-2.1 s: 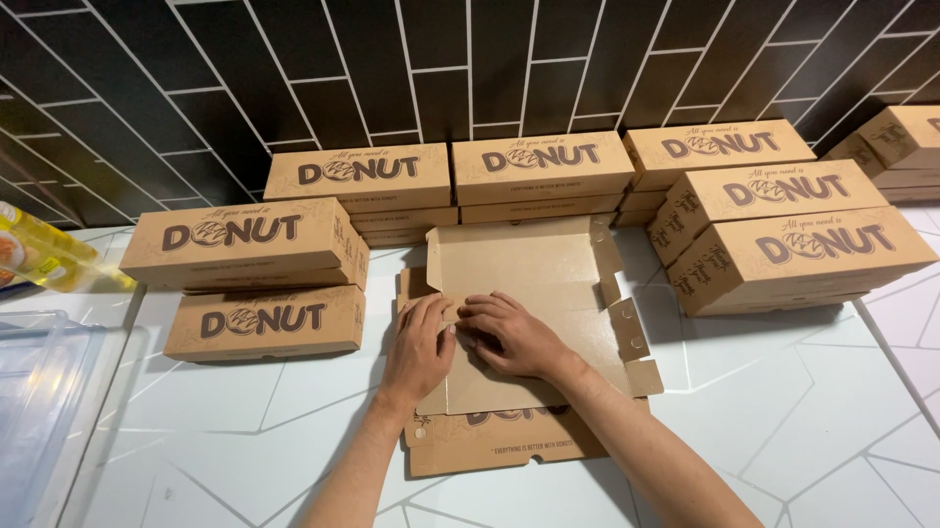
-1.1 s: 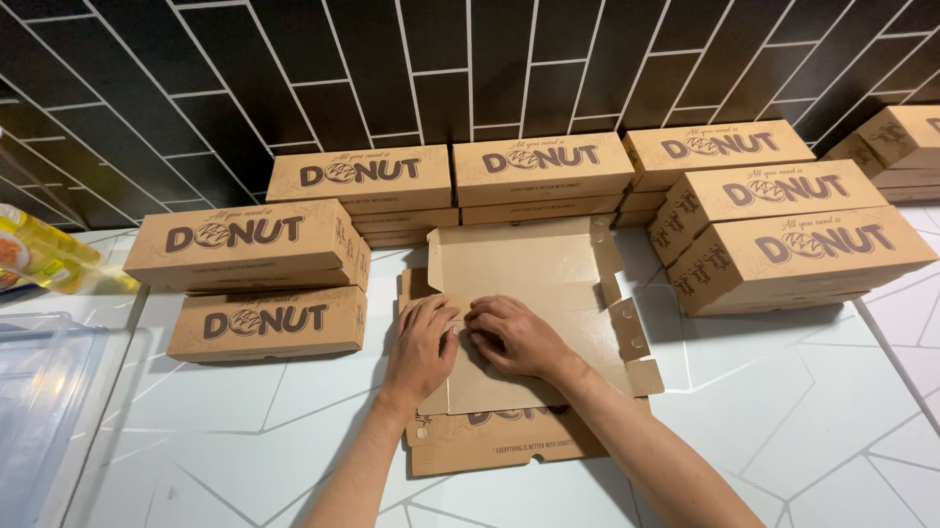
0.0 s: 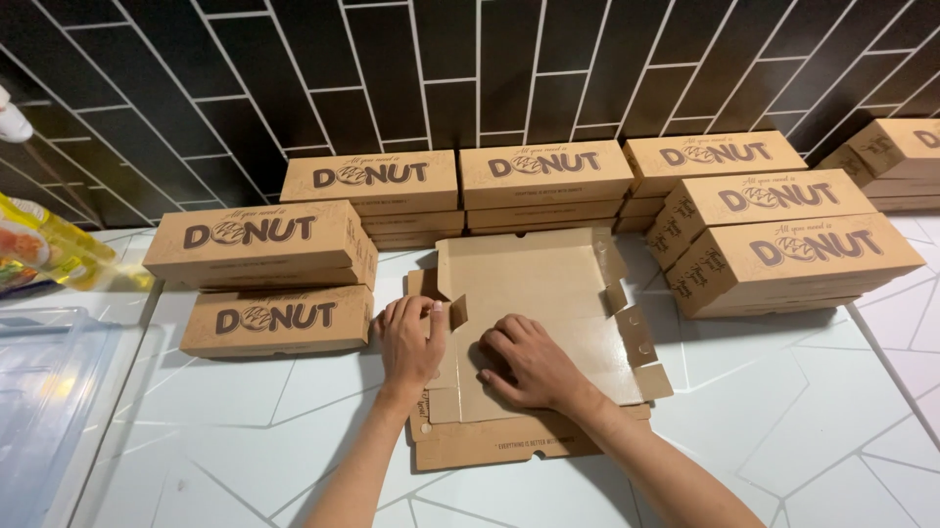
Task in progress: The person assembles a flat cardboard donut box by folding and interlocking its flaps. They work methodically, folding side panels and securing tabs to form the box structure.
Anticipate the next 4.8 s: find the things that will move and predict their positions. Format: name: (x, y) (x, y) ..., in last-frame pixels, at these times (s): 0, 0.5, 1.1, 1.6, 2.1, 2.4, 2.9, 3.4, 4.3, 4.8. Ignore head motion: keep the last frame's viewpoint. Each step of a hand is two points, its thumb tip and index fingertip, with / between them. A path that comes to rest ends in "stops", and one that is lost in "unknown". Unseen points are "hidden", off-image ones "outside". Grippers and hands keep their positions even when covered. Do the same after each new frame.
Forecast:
unfolded cardboard donut box: (532, 318) (539, 337) (536, 288) stops
left hand: (438, 306)/(437, 313) (442, 307)/(437, 288) (434, 310)/(428, 302) (441, 308)/(439, 291) (462, 334)/(459, 303) (460, 334)/(463, 330) (458, 335)/(461, 332) (458, 336)/(464, 302) (457, 332)/(464, 318) (456, 332)/(460, 326)
right hand: (482, 376)/(484, 344) (484, 383)/(489, 352) (488, 336)/(482, 306) (487, 340)/(481, 308) (495, 351)/(471, 319) (488, 339)/(474, 310) (483, 348)/(475, 337) (481, 354)/(475, 343) (482, 351)/(472, 321) (481, 352)/(472, 322)

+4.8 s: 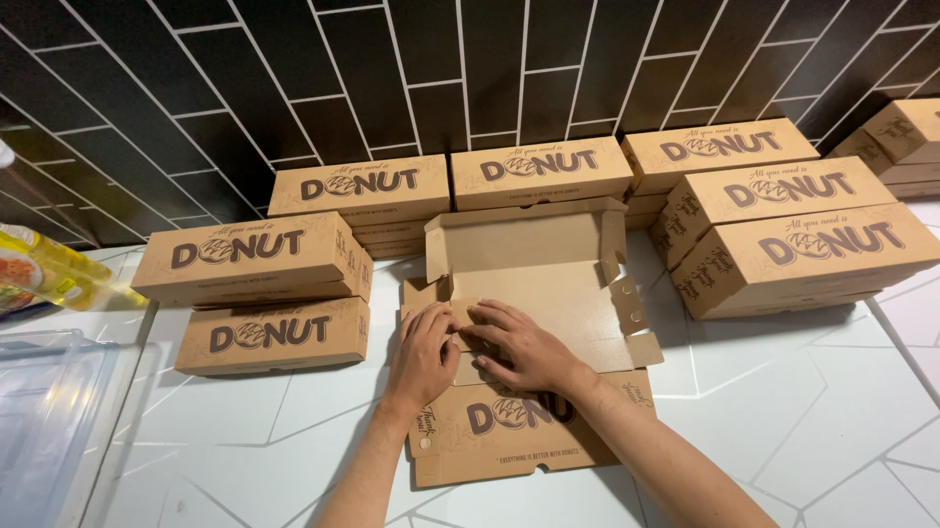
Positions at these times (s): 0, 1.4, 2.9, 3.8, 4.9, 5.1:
left hand: (453, 341)/(456, 335) (451, 342)/(456, 335) (457, 343)/(465, 325) (447, 341)/(442, 360) (486, 383)/(464, 351) (456, 378)/(474, 368)
right hand: (478, 362)/(468, 331) (475, 367)/(466, 344) (481, 345)/(474, 329) (486, 339)/(478, 303) (487, 349)/(475, 318) (477, 353)/(474, 320)

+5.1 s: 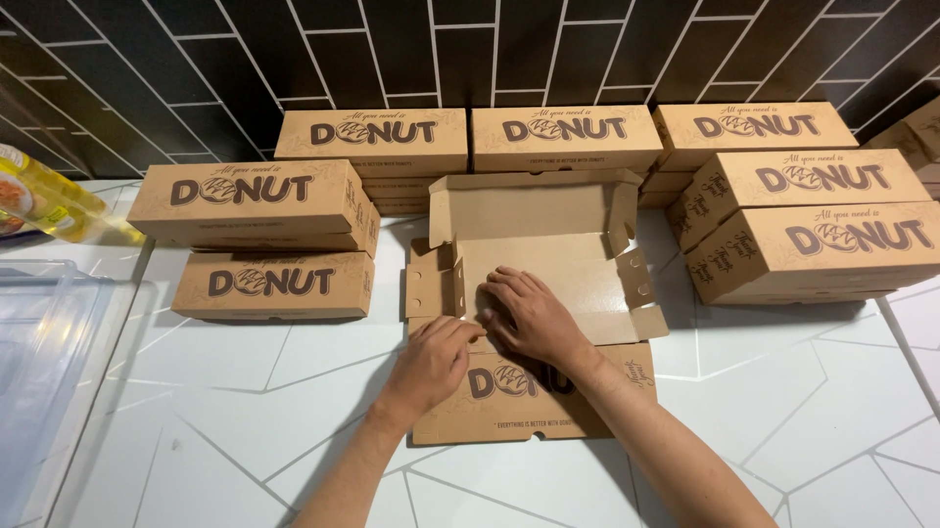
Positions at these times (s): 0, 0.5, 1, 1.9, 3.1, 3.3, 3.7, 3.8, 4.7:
left hand: (461, 344)/(480, 335) (461, 340)/(479, 298) (462, 341)/(476, 307) stops

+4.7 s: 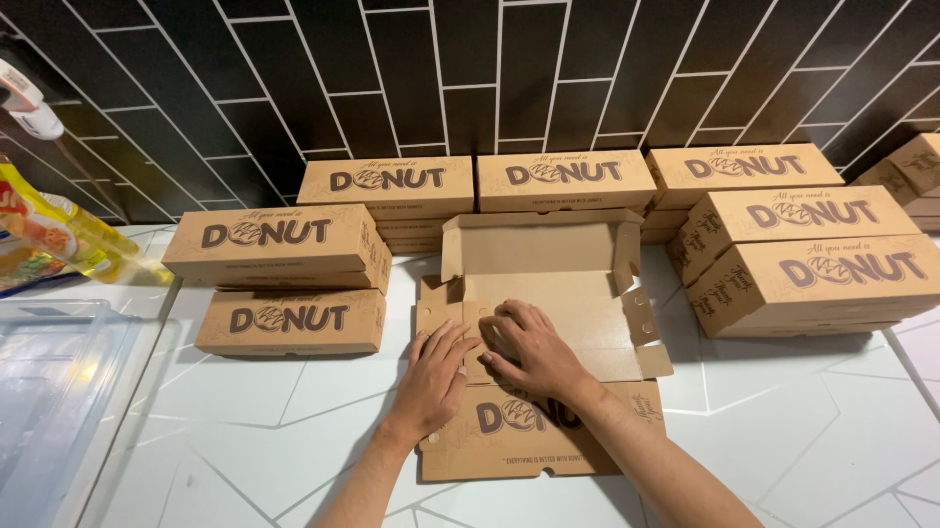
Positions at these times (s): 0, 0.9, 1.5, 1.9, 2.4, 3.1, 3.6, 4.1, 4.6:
left hand: (459, 373)/(481, 342) (465, 371)/(479, 340) (468, 378)/(479, 341) (479, 379)/(478, 342) (463, 368)/(479, 342) (462, 369)/(480, 344) (478, 379)/(481, 343) (464, 364)/(482, 343) (474, 372)/(483, 348)
right hand: (485, 357)/(486, 322) (479, 367)/(484, 323) (480, 375)/(484, 324) (481, 365)/(483, 324) (480, 365)/(483, 323) (479, 371)/(483, 324) (489, 353)/(484, 322) (478, 385)/(483, 322) (485, 358)/(487, 321)

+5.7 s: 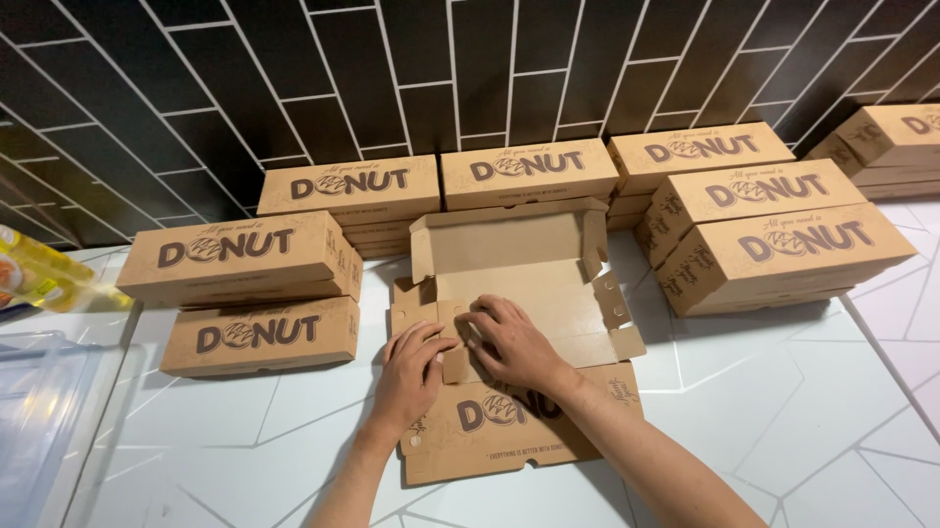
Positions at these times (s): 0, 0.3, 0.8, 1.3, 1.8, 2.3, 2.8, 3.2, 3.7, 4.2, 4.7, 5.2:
unfolded cardboard donut box: (514, 295) (515, 293) (513, 291) (499, 309) (501, 347) (482, 368) (475, 368) (475, 364) (473, 362) (478, 359) (482, 364) (494, 374)
left hand: (441, 354)/(458, 343) (471, 378)/(456, 342) (452, 376)/(460, 356) (450, 368)/(444, 359) (474, 296)/(520, 303) (492, 302)/(493, 333) (512, 306)/(529, 300) (520, 297)/(537, 300) (522, 301)/(529, 318) (531, 308)/(530, 309) (545, 322)/(553, 318) (555, 321)/(568, 312)
right hand: (471, 347)/(462, 319) (480, 327)/(465, 311) (580, 254)/(605, 224) (596, 251)/(589, 254) (541, 294)/(523, 274) (542, 320)/(529, 309) (530, 303)/(532, 288) (540, 308)/(533, 282) (553, 310)/(537, 289) (546, 319)/(538, 289) (556, 312)/(561, 284) (554, 308)/(533, 267)

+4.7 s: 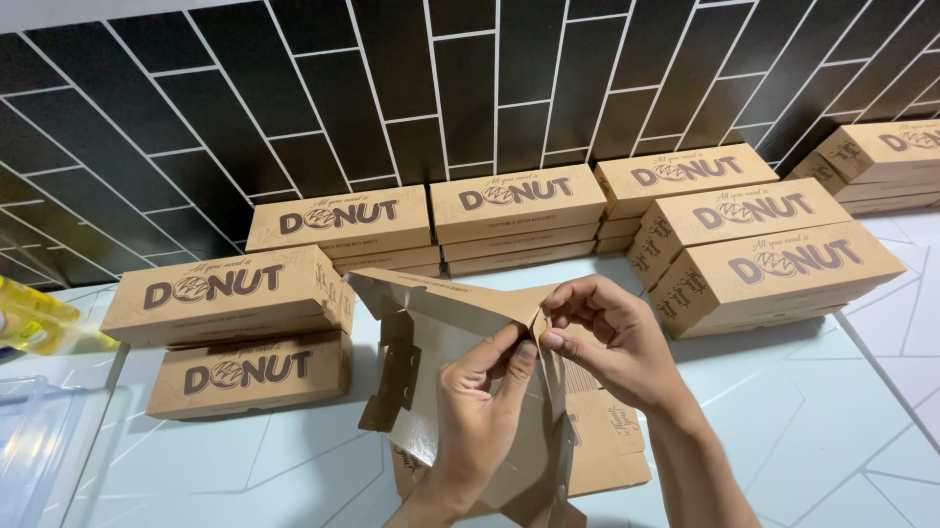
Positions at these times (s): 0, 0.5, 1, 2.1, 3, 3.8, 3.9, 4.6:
unfolded cardboard donut box: (473, 393) (485, 404) (486, 410) (509, 427) (509, 433) (504, 438) (504, 440) (510, 443)
right hand: (545, 337)/(550, 309) (542, 335)/(521, 294) (542, 335)/(519, 296) (543, 335)/(517, 302) (544, 327)/(521, 307) (541, 338)/(523, 297) stops

